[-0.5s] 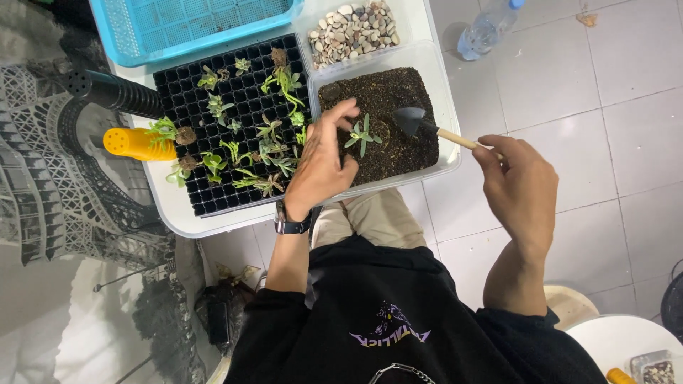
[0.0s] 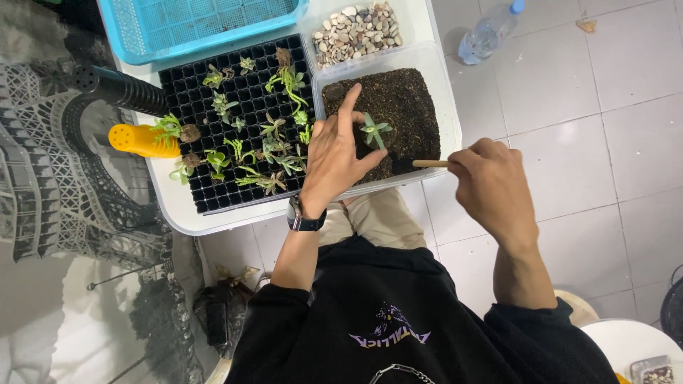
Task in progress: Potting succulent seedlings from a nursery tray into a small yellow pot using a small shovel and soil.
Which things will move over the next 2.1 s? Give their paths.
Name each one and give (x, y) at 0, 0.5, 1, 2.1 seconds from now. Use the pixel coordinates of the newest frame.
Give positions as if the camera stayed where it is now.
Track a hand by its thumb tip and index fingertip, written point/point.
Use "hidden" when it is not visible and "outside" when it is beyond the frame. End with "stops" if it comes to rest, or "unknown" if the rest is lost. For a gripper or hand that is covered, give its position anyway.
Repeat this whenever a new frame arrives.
small black shovel with wooden handle: (425, 163) (418, 167) (429, 164) (451, 153)
left hand: (379, 153)/(356, 85) (384, 155)/(369, 91) stops
right hand: (450, 162)/(450, 162) (444, 163)/(441, 165) (468, 164)/(463, 163) (494, 157)/(497, 151)

